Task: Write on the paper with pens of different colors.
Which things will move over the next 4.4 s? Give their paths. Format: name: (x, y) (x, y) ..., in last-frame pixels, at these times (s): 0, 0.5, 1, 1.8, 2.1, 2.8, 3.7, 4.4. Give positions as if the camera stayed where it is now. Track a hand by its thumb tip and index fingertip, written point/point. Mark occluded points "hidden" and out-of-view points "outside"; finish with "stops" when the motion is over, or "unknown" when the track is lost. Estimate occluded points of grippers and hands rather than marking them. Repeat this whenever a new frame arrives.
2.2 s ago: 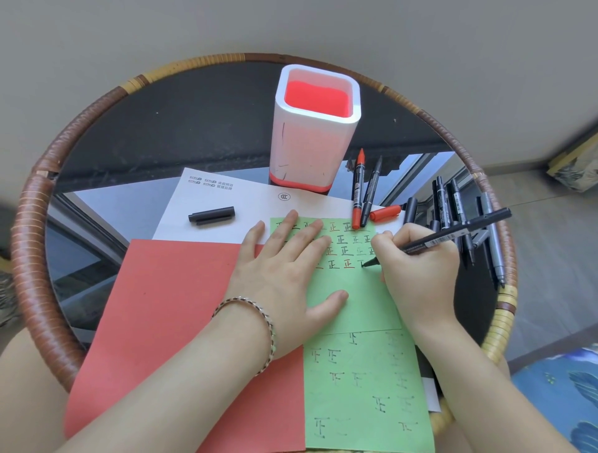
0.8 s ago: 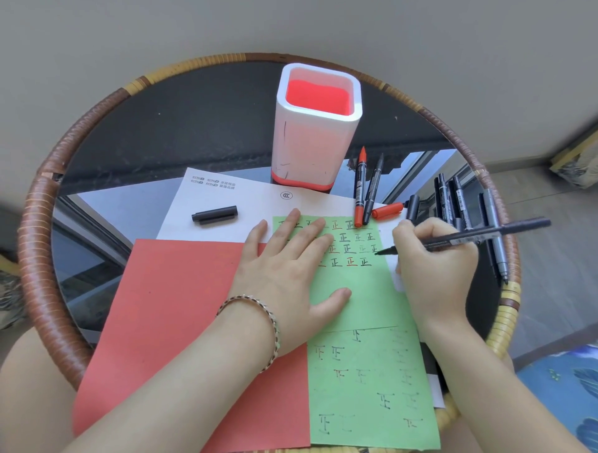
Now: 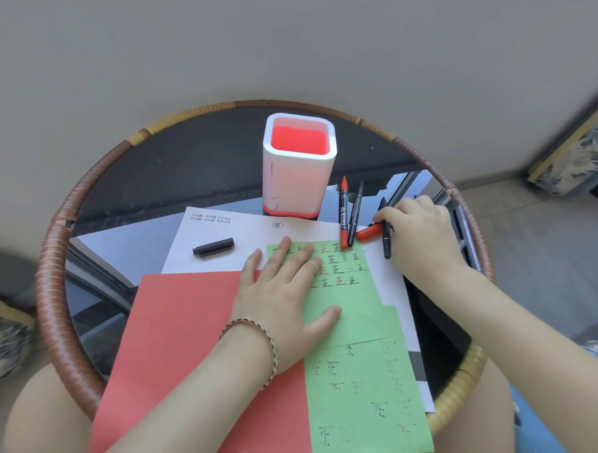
black marker: (419, 224) (419, 224) (452, 210) (438, 255) (431, 251) (436, 253) (431, 253) (440, 252)
right hand: (408, 235)/(384, 222) (420, 220)/(419, 213) (419, 209)/(426, 227) (382, 255)/(399, 275) (377, 256)/(394, 270) (381, 257)/(398, 274) (376, 260)/(393, 274) (387, 261)/(404, 276)

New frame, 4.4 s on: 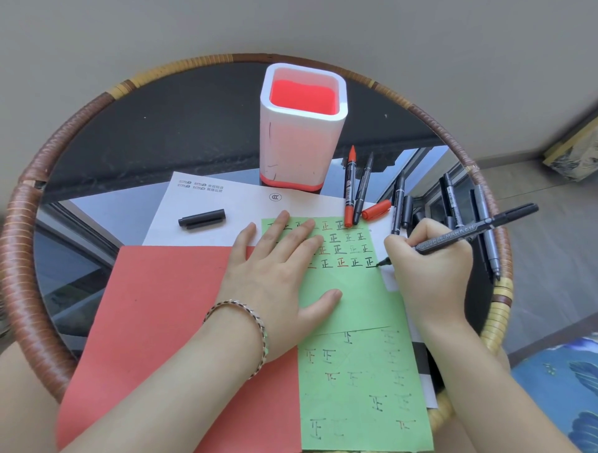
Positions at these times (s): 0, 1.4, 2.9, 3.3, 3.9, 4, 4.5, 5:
black marker: (458, 235) (431, 223) stops
black marker with white lettering: (453, 207) (453, 207) (404, 256) (391, 254) (376, 269) stops
left hand: (342, 284)/(328, 220) (346, 289)/(331, 219) (314, 315)/(307, 250) (310, 314)/(303, 237) (312, 314)/(305, 242) stops
right hand: (395, 243)/(414, 261) (469, 207)/(464, 201) (347, 234)/(354, 266) (318, 244)/(341, 273) (304, 259)/(326, 285) (304, 261)/(325, 285) (309, 261)/(330, 284) (308, 269)/(330, 290)

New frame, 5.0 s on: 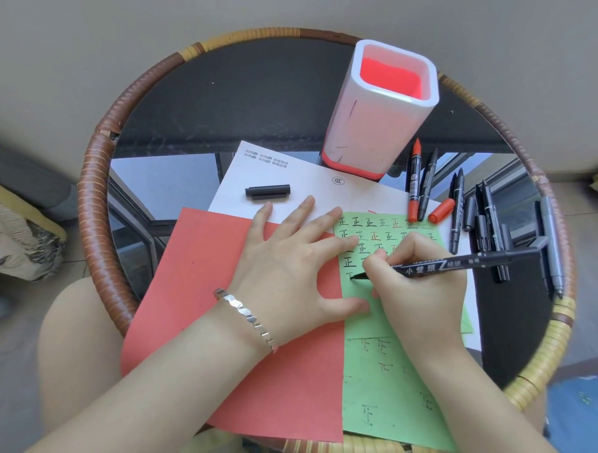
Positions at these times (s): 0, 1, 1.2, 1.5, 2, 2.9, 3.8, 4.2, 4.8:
black marker with white lettering: (446, 264) (451, 264) (463, 263) (471, 273) (559, 239) (516, 242) stops
gray pen: (552, 248) (552, 248) (552, 248) (552, 248) (552, 248) (544, 245) (500, 263) (472, 266) (471, 268)
left hand: (380, 303)/(368, 229) (380, 305)/(367, 227) (380, 305)/(369, 227) (392, 303)/(367, 234) (400, 306)/(386, 229) (401, 305)/(385, 229) (398, 302)/(383, 223) (394, 299)/(381, 223) (392, 298)/(377, 225)
right hand: (371, 256)/(396, 280) (379, 261)/(406, 282) (384, 248)/(405, 273) (394, 232)/(410, 241) (568, 255)/(540, 233) (564, 247)/(553, 228) (427, 223)/(414, 239) (400, 243)/(418, 279) (390, 243)/(402, 277)

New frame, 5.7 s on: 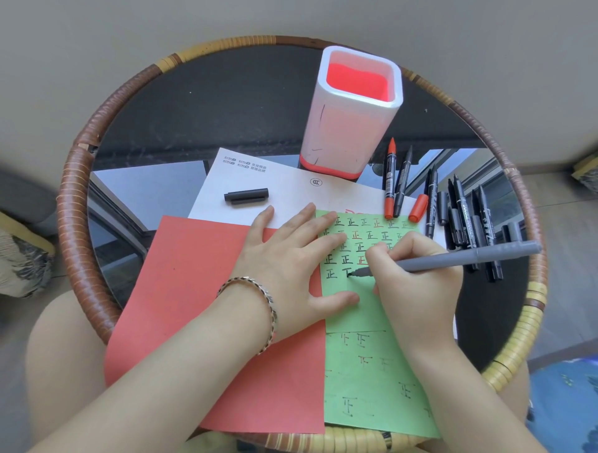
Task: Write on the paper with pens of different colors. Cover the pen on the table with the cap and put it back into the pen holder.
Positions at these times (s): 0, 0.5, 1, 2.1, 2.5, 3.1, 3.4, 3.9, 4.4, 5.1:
gray pen: (445, 260) (442, 260) (444, 260) (582, 251) (586, 257) (584, 247) (536, 250) (527, 256) (568, 247) (414, 81)
gray pen cap: (514, 234) (514, 234) (514, 234) (514, 234) (517, 222) (369, 224) (373, 233) (393, 253) (415, 240) hidden
left hand: (367, 292)/(354, 224) (366, 292)/(355, 222) (366, 291)/(355, 223) (377, 298)/(365, 230) (395, 245)/(390, 203) (379, 228)/(399, 221) (390, 236)/(402, 233) (407, 262)/(431, 254) (438, 240)/(448, 227) (403, 208)/(410, 184)
right hand: (373, 246)/(386, 274) (366, 244)/(378, 272) (371, 253)/(386, 278) (519, 254)/(540, 238) (498, 246)/(535, 226) (575, 170)/(488, 196) (539, 213)/(469, 242) (523, 206)/(445, 246) (506, 205)/(481, 249) (438, 61)/(437, 49)

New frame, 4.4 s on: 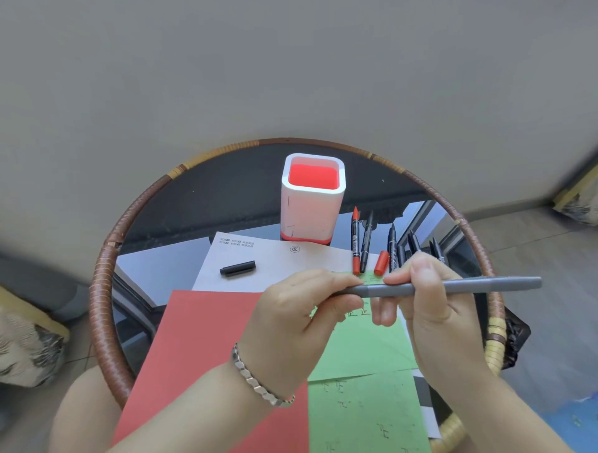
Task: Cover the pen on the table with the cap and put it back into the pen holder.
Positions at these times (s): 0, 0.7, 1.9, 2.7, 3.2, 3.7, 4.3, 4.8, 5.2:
black marker: (414, 245) (414, 245) (414, 245) hidden hidden hidden (438, 264) (482, 278) (479, 280)
black marker with white lettering: (437, 252) hidden (435, 245) (388, 269) (402, 270) (397, 265) (304, 170) (330, 180) (330, 180)
gray pen: (442, 287) (342, 180) stops
black marker cap: hidden hidden (344, 227) (320, 230) (357, 244) (364, 238) (305, 159) (333, 173) (333, 173)
black marker cap: (415, 275) (415, 275) (415, 275) (415, 275) (415, 275) (415, 275) (415, 275) (397, 244) (377, 209)
left hand: (361, 291)/(369, 281) (355, 266)/(360, 247) (334, 203)/(355, 228) (327, 221)/(331, 230) (363, 243)/(369, 239) (371, 225)/(385, 222) (315, 156)/(313, 148) (431, 287)/(425, 254) (384, 203)/(395, 232)
right hand: (402, 262)/(386, 295) (358, 164)/(359, 153) (447, 268)/(436, 256) (379, 275)/(374, 268) (392, 271)/(379, 248) (420, 262)/(408, 269) (447, 280)/(432, 255) (480, 293)/(474, 274) (470, 292)/(466, 274)

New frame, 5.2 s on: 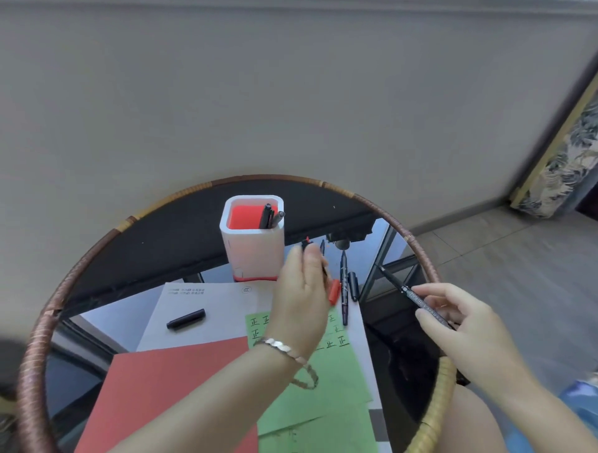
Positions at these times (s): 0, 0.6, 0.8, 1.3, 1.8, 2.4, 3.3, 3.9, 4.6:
black marker: (344, 288) (344, 288) (344, 288) (344, 288) (344, 288) (344, 288) (357, 242) (247, 332) (268, 341)
black marker: (418, 300) (307, 321) (303, 327) (309, 331) (287, 305) (233, 222) stops
black marker cap: (306, 247) (219, 292) (224, 294) (259, 308) (257, 289) (228, 214) stops
black marker cap: (353, 286) (353, 286) (353, 286) (353, 286) (353, 286) (364, 290) (394, 297) (331, 309) (308, 323)
left hand: (312, 240)/(327, 266) (215, 278)/(224, 281) (222, 278)/(230, 282) (269, 310)/(276, 300) (266, 286)/(276, 279) (242, 215)/(230, 187) (352, 253)/(345, 265) (253, 345)/(256, 332) (275, 349)/(276, 335)
right hand: (412, 312)/(404, 296) (313, 340)/(304, 310) (307, 343)/(297, 320) (299, 336)/(294, 310) (300, 314)/(294, 323) (365, 291)/(354, 275) (401, 297)/(388, 289) (345, 290)/(330, 298) (334, 305)/(317, 306)

